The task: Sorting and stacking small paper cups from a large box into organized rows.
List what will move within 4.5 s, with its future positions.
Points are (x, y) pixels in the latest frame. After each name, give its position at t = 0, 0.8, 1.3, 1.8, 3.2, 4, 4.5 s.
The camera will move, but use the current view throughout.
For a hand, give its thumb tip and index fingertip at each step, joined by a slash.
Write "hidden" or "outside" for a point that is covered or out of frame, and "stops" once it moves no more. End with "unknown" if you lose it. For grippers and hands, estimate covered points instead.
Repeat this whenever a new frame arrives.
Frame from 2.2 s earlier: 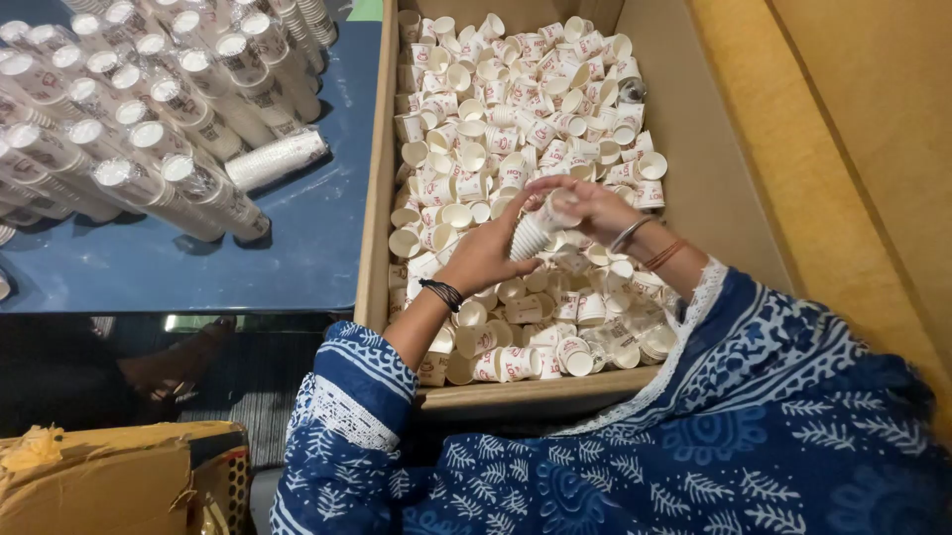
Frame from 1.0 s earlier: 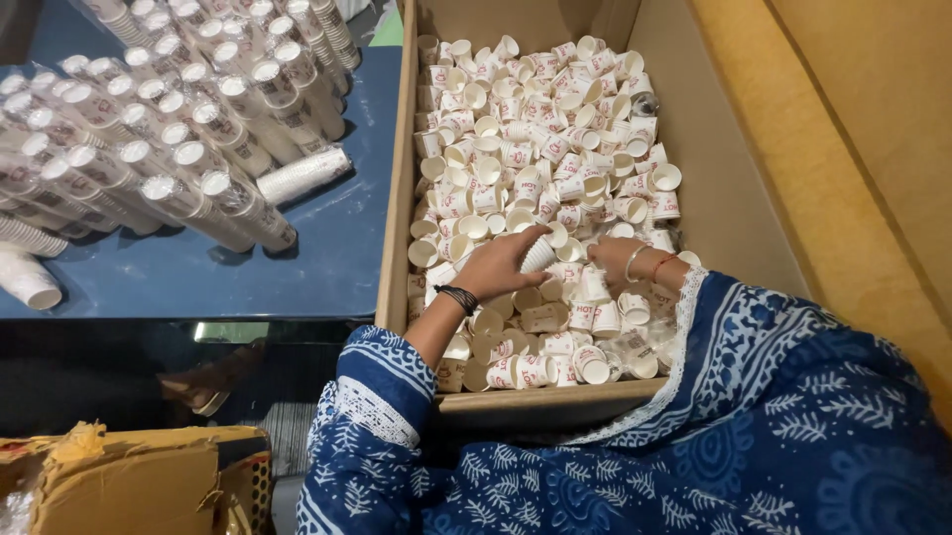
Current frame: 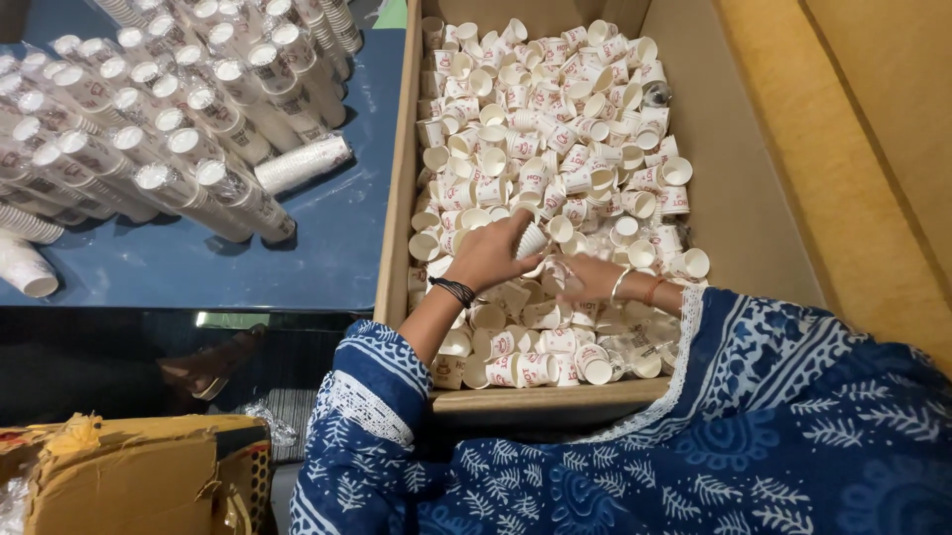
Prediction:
stack of white paper cups: (527, 245) (524, 251) (536, 250) (530, 294) (518, 286) (519, 252) (516, 249)
left hand: (541, 259)/(529, 221) (531, 270)/(519, 234) (556, 272)/(542, 231) (564, 308)/(572, 252) (549, 308)/(579, 237) (544, 266)/(551, 191) (540, 260)/(548, 186)
right hand: (557, 301)/(552, 258) (575, 303)/(549, 260) (576, 215)/(563, 194) (554, 243)/(532, 202) (563, 273)/(557, 256) (588, 194)/(562, 207) (646, 238)/(653, 215)

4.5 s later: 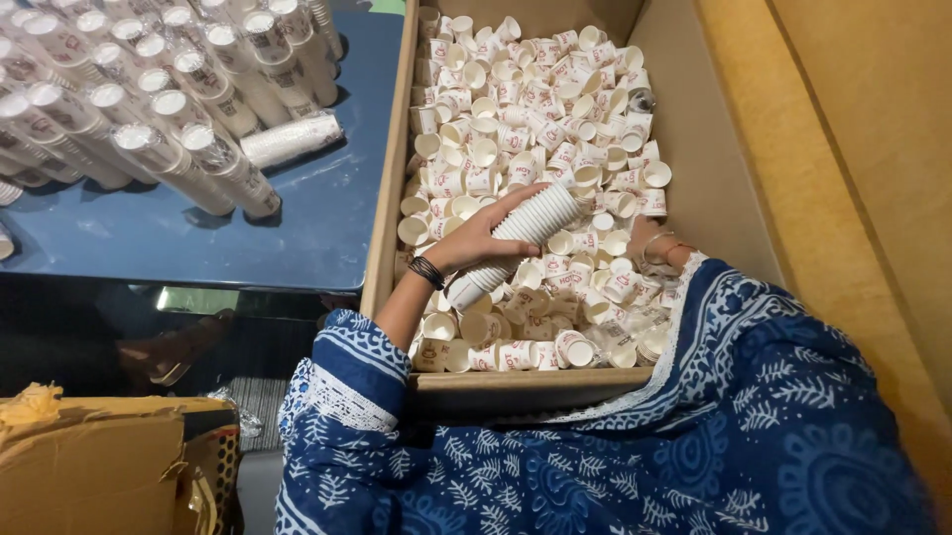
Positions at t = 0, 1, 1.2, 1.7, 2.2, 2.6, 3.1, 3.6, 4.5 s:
stack of white paper cups: (513, 244) (499, 200) (502, 200) (546, 231) (535, 227) (628, 124) (646, 111) (645, 141) (615, 169)
clear plastic sleeve: hidden hidden hidden hidden hidden (580, 279) (544, 252) (529, 247) (537, 242)
left hand: (537, 255)/(547, 184) (524, 207)/(502, 131) (528, 215)/(507, 136) (503, 202)/(502, 183) (396, 168)/(437, 174) (572, 268)/(590, 244) (545, 237)/(543, 231) (544, 213)/(532, 202) (553, 232)/(560, 217)
right hand: (631, 247)/(639, 224) (590, 224)/(567, 231) (578, 210)/(574, 198) (578, 215)/(521, 207) (578, 208)/(510, 211) (710, 129)/(623, 99) (732, 106)/(649, 84) (713, 95)/(639, 122) (666, 133)/(619, 155)

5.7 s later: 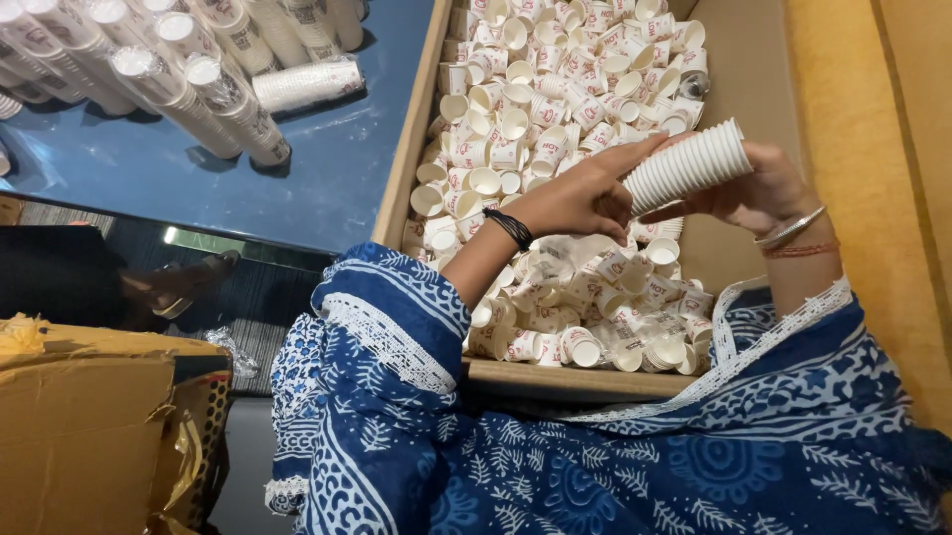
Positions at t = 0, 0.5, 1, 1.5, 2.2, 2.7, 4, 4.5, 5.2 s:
stack of white paper cups: (669, 174) (655, 164) (627, 188) (595, 223) (621, 197) (643, 241) (374, 24) (117, 118) (84, 34)
clear plastic sleeve: (573, 250) (567, 235) (588, 221) (583, 233) (617, 213) (644, 246) (374, 24) (117, 118) (84, 34)
left hand: (623, 249)/(626, 228) (602, 229)/(604, 211) (606, 205)/(633, 164) (607, 216)/(613, 205) (615, 205)/(614, 193) (616, 210)/(620, 207) (468, 89)/(447, 53) (205, 156)/(149, 158) (255, 129)/(255, 103)
right hand: (718, 135)/(673, 143) (722, 114)/(654, 132) (668, 168)/(651, 161) (653, 175)/(654, 163) (677, 152)/(681, 144) (674, 148)/(689, 140) (601, 211)/(603, 211) (598, 258)/(610, 251) (595, 213)/(590, 169)

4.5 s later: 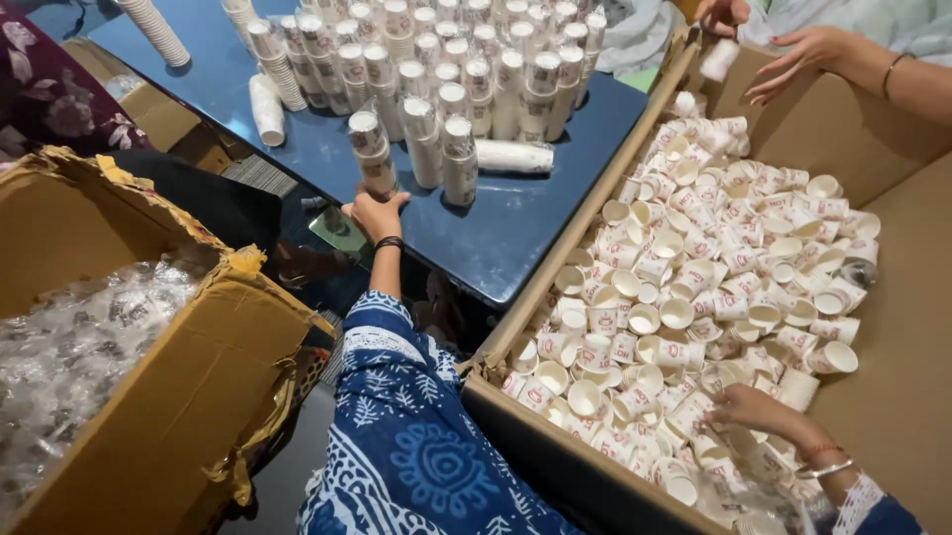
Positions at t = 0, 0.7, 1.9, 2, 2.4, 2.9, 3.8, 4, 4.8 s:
stack of white paper cups: (373, 156) (412, 113) hidden hidden hidden hidden hidden hidden hidden
clear plastic sleeve: (373, 156) (412, 113) hidden hidden hidden hidden hidden hidden hidden
stack of white paper cups: hidden hidden hidden hidden hidden hidden (727, 362) (747, 356) (705, 342)
short stack of paper cups: hidden hidden hidden hidden hidden hidden (822, 336) (762, 353) hidden
left hand: (408, 197)/(371, 186) (477, 201)/(490, 185) (672, 367)/(676, 312) (692, 411)/(689, 365) (665, 393)/(664, 384) (657, 399)/(656, 385) (730, 391)/(729, 345) (753, 393)/(758, 329) (684, 342)/(709, 325)
right hand: (707, 416)/(721, 415) (742, 377)/(750, 334) (819, 446)/(793, 422) (835, 457)/(809, 432) (812, 457)/(812, 418) (802, 466)/(801, 458) (833, 356)/(836, 352) (776, 377)/(767, 366) (708, 450)/(719, 438)

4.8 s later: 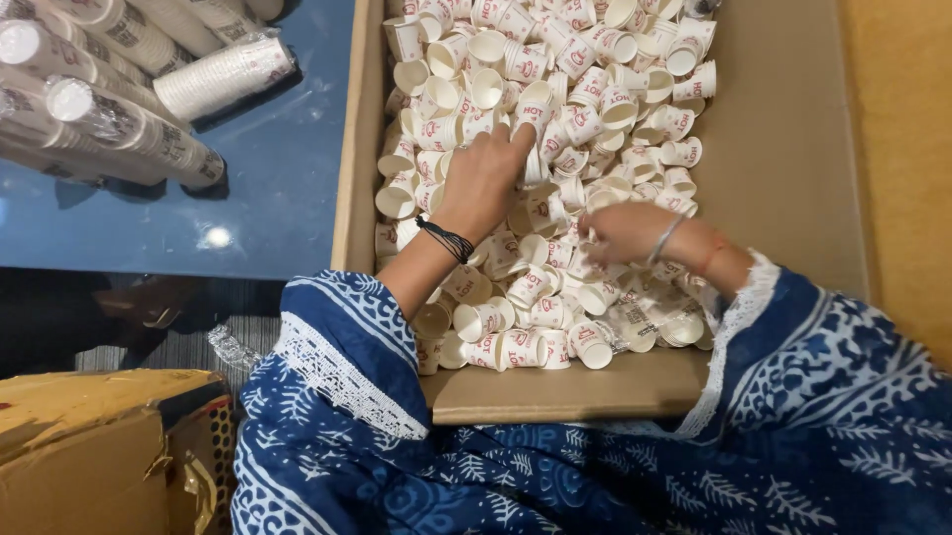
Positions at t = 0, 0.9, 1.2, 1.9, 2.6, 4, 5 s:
stack of white paper cups: (527, 163) (561, 186) (561, 189) (565, 175) (546, 202) (560, 185) (549, 197)
left hand: (508, 174)/(519, 143) (556, 210)/(557, 157) (547, 215)/(554, 159) (575, 204)/(561, 126) (551, 223)/(535, 184) (570, 216)/(573, 158) (560, 227)/(556, 172)
right hand: (586, 257)/(593, 237) (616, 265)/(599, 215) (590, 236)/(594, 199) (572, 178)/(573, 118) (602, 256)/(583, 243) (566, 191)/(550, 188) (558, 208)/(543, 193)

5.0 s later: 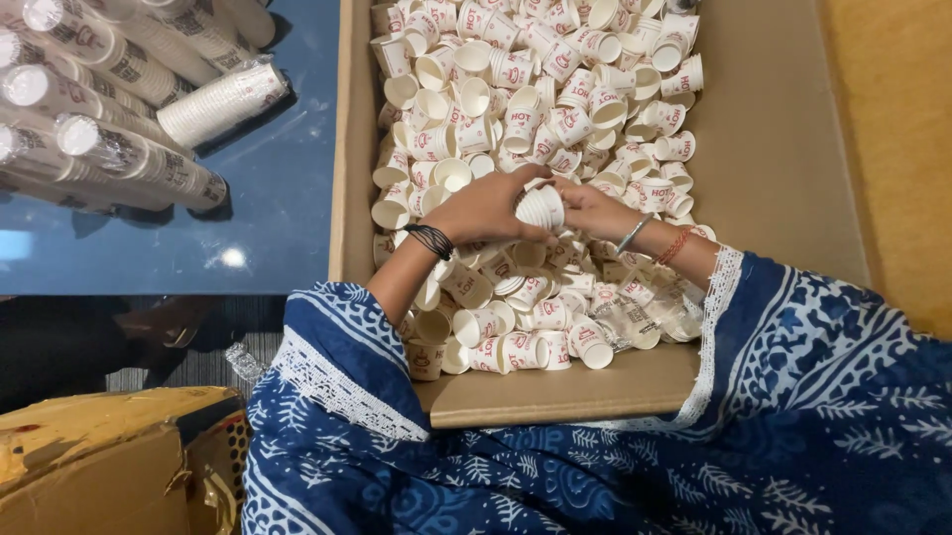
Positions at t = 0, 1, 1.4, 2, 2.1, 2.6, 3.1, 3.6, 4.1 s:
stack of white paper cups: (538, 210) (519, 163) (520, 171) (530, 182) (532, 181) (533, 172) (531, 168) (538, 141) (560, 169)
left hand: (547, 239)/(543, 185) (539, 184)/(514, 122) (515, 206)/(516, 142) (514, 212)/(527, 148) (528, 215)/(544, 148) (509, 191)/(552, 140) (517, 208)/(541, 131) (518, 183)/(540, 82) (543, 210)/(574, 127)
right hand: (551, 220)/(535, 206) (568, 188)/(548, 176) (563, 254)/(538, 210) (576, 189)/(553, 176) (573, 178)/(557, 166) (544, 217)/(539, 177) (558, 187)/(558, 182) (572, 137)/(569, 126) (596, 140)/(527, 151)

